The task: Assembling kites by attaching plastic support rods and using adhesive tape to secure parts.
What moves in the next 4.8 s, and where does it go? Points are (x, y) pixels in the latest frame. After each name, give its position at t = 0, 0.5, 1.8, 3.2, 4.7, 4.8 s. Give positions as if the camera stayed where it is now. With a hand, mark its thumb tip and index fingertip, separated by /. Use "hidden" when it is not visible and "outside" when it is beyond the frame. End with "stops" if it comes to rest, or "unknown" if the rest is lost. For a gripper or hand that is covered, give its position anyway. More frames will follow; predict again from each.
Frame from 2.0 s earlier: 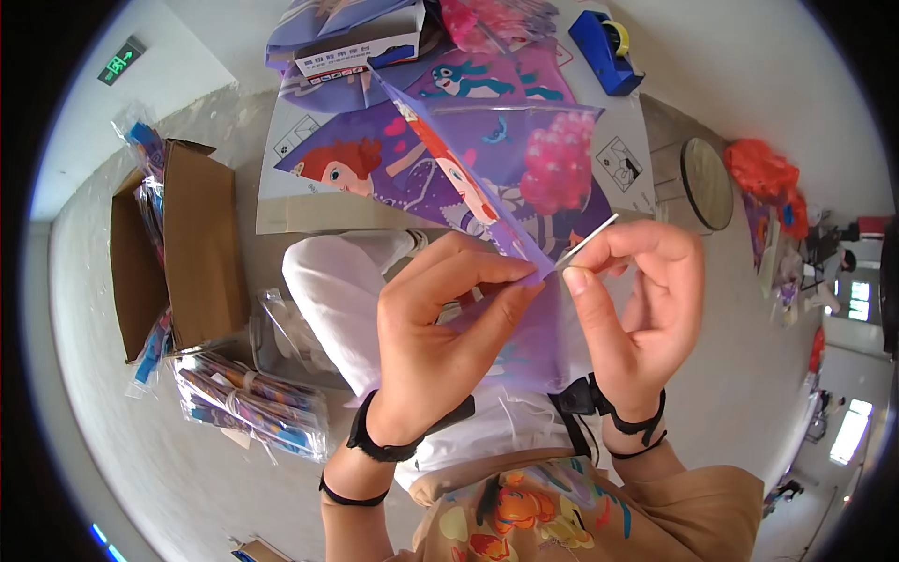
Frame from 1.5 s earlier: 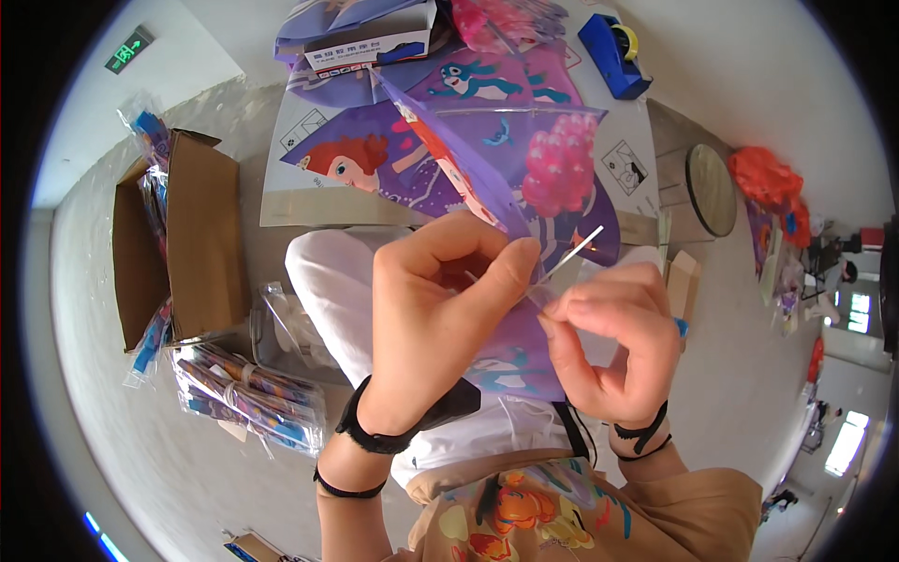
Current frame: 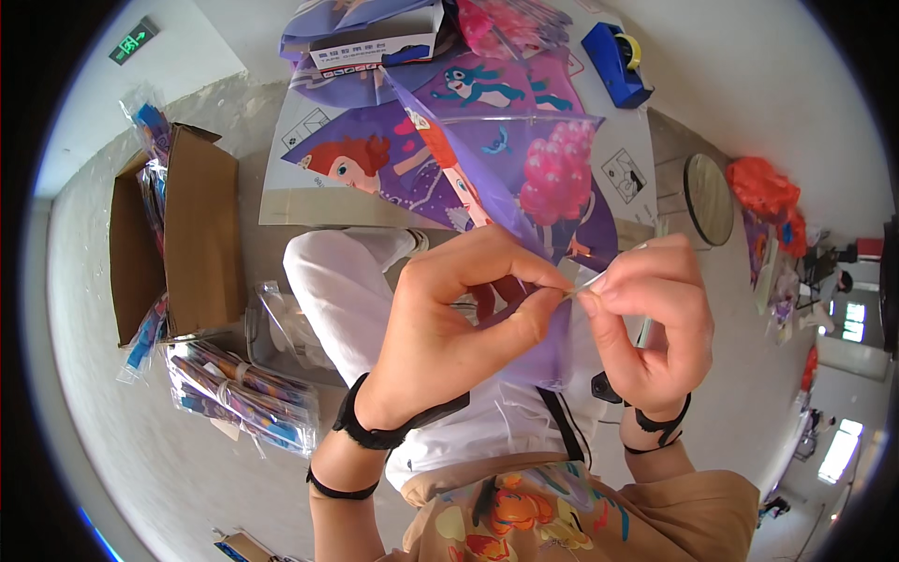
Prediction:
purple princess kite with rods: (503, 214) (498, 210) (487, 209) (482, 210) (470, 215) (469, 215)
thin white plastic rod: (587, 284) (587, 259) (585, 256) (582, 257) (582, 271) (581, 271)
right hand: (585, 293)/(595, 282) (582, 279)/(592, 271) (575, 273)/(592, 271) (574, 274)/(588, 269) (585, 295)/(568, 277) (585, 295)/(569, 279)

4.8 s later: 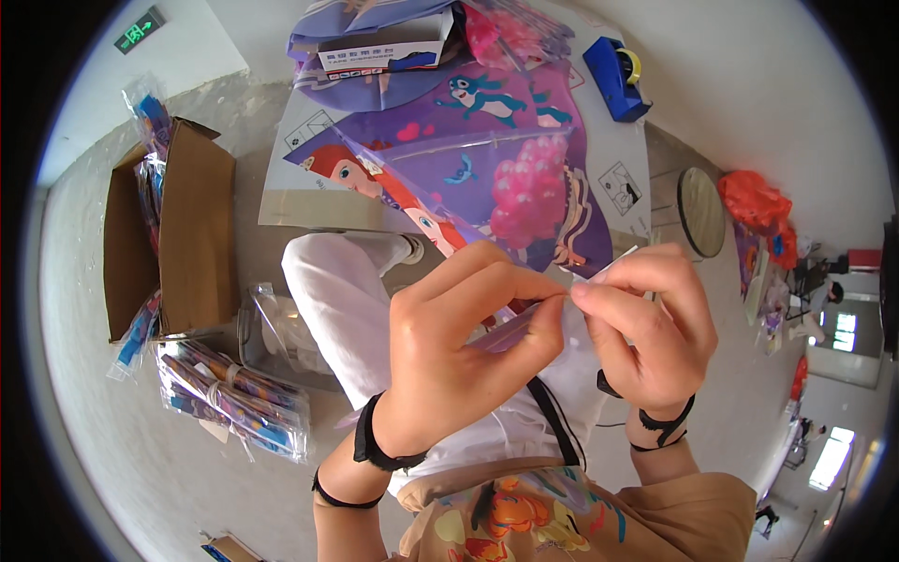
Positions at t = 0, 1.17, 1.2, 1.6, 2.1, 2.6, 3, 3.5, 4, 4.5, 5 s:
purple princess kite with rods: (485, 222) (481, 230) (481, 226) (517, 191) (538, 216) (548, 199) (546, 208) (546, 207) (534, 195) (525, 193) (525, 193)
thin white plastic rod: (590, 278) (463, 196) (461, 193) (495, 216) (457, 162) (434, 132) (423, 117) (415, 144) (408, 144) (413, 138) (413, 138)
piece of clear tape: (576, 278) (609, 227) (606, 224) hidden hidden hidden hidden hidden (560, 101) (493, 133) (493, 132)
left hand: (545, 306)/(547, 290) (462, 221)/(458, 177) (459, 218)/(454, 175) (487, 230)/(454, 85) (505, 383)/(484, 113) (305, 267)/(302, 76) (423, 125)/(424, 99) (463, 160)/(470, 127) (479, 152)/(473, 117) (475, 134)/(480, 140) (484, 141)/(482, 145)
right hand: (592, 302)/(581, 286) (620, 244)/(622, 216) (615, 240)/(615, 210) (620, 205)/(632, 141) (576, 189)/(581, 164) (573, 126)/(571, 122) (675, 174)/(677, 173) (654, 168)/(663, 156) (569, 113)/(568, 106) (517, 131)/(513, 112) (505, 123)/(510, 121)

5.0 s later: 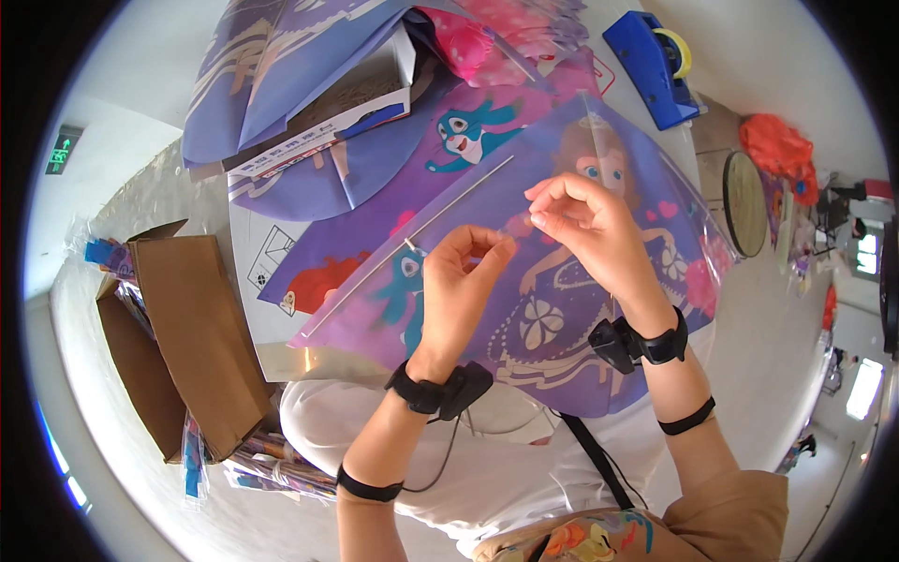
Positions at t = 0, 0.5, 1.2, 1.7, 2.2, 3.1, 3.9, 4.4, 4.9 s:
piece of clear tape: (520, 228) (507, 169) (493, 181) (491, 177) (490, 171) (493, 171) hidden hidden hidden
left hand: (508, 242)/(506, 244) (498, 182)/(495, 193) (485, 193)/(484, 209) (483, 186)/(482, 200) (487, 183)/(480, 201) (482, 181)/(480, 202) (470, 316)/(450, 253) (451, 279)/(451, 250) (440, 272)/(444, 256)
right hand: (536, 214)/(542, 207) (523, 158)/(523, 152) (513, 166)/(520, 160) (510, 161)/(515, 152) (510, 159)/(515, 151) (511, 157)/(518, 139) (528, 148)/(529, 145) (500, 168)/(495, 160) (699, 88)/(699, 86)

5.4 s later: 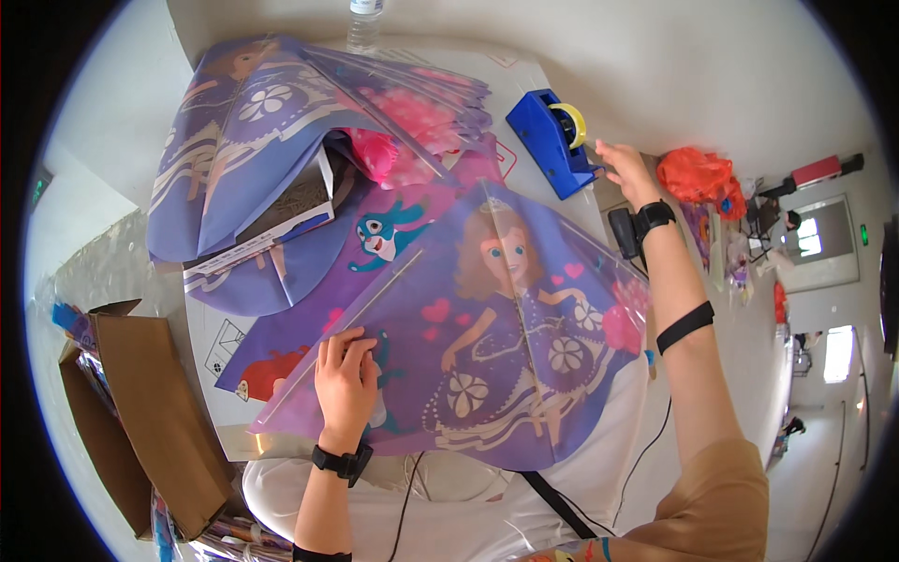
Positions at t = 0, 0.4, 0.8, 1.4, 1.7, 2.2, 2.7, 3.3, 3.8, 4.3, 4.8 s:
piece of clear tape: hidden (598, 181) (598, 192) (369, 313) (358, 319) (366, 308) hidden hidden hidden hidden hidden
piece of clear tape: hidden hidden hidden hidden hidden hidden hidden hidden (601, 173) (585, 223) (316, 368)
left hand: (367, 357)/(371, 345) (366, 356)/(370, 345) (373, 350)/(378, 340) (316, 340)/(304, 320) (344, 344)/(338, 319) (358, 339)/(360, 301) (367, 337)/(364, 298) (370, 349)/(354, 311) (362, 347)/(360, 328) (306, 342)/(298, 324) (285, 356)/(279, 344)
right hand: (600, 141)/(595, 153) (606, 173)/(606, 182) (602, 194)/(600, 196) (384, 301)/(395, 280) (369, 308)/(387, 296) (372, 301)/(389, 294) (520, 292)/(521, 292) (586, 154)/(587, 164) (604, 173)/(604, 184) (588, 213)/(585, 212) (332, 359)/(343, 336)

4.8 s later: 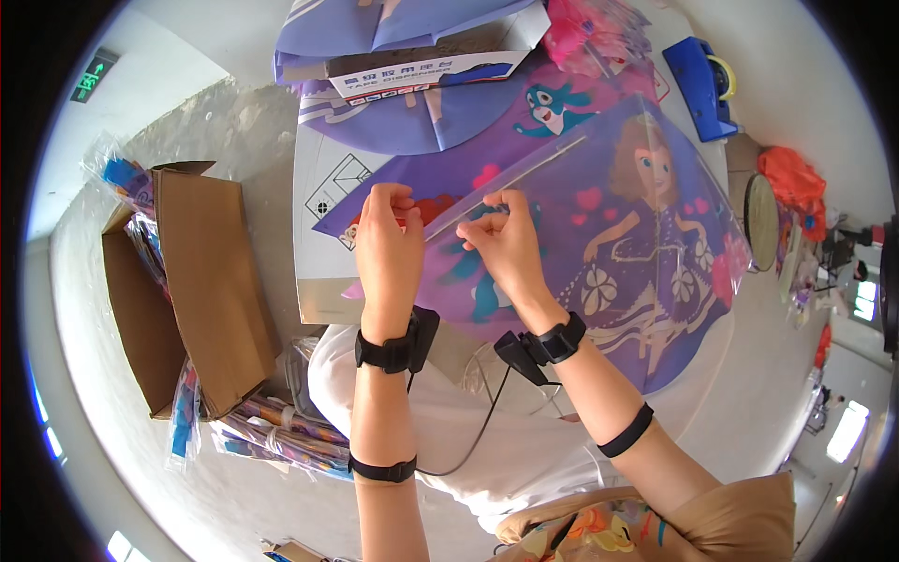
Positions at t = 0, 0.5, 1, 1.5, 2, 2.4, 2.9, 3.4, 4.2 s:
purple princess kite with rods: (611, 250) (611, 250) (611, 250) (611, 250) (611, 250) (588, 250) (587, 247) (601, 253) (767, 400)
thin white plastic rod: (466, 209) (466, 209) (466, 209) (466, 209) (466, 209) (481, 198) (426, 183) (486, 197) hidden
left hand: (410, 208)/(405, 194) (436, 210)/(426, 203) (443, 213)/(424, 206) (460, 225)/(451, 218) (478, 206)/(470, 201) (408, 246)/(405, 243) (360, 293)/(342, 300) (406, 307)/(406, 292) unknown
right hand: (463, 222)/(480, 201) (459, 221)/(482, 211) (482, 217)/(477, 221) (552, 226)/(559, 226) (501, 198)/(503, 190) (555, 176)/(553, 165) (688, 325)/(702, 315) (664, 328)/(659, 315) (782, 316)/(775, 304)

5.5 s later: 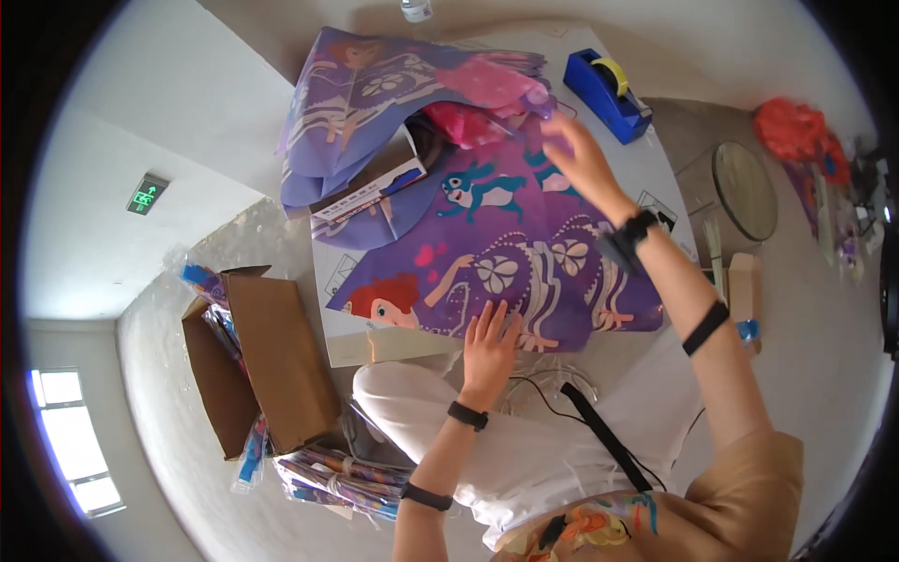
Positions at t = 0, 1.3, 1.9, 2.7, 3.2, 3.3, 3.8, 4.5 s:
purple princess kite sheet: (478, 260) (594, 405) (569, 392) (575, 274) (534, 243) (528, 241) (555, 243) (544, 250)
left hand: (509, 340)/(517, 314) (567, 410)/(522, 335) (515, 427)/(515, 422) (549, 412)/(537, 414) (549, 415)/(543, 410) (552, 415)/(543, 409) (500, 315)/(480, 275) (533, 298)/(510, 252)
right hand: (544, 147)/(544, 129) (620, 434)/(639, 422) (623, 400)/(621, 396) (616, 143)/(622, 142) (567, 96)/(590, 78) (576, 124)/(599, 92) (608, 328)/(620, 288) (587, 324)/(585, 279)

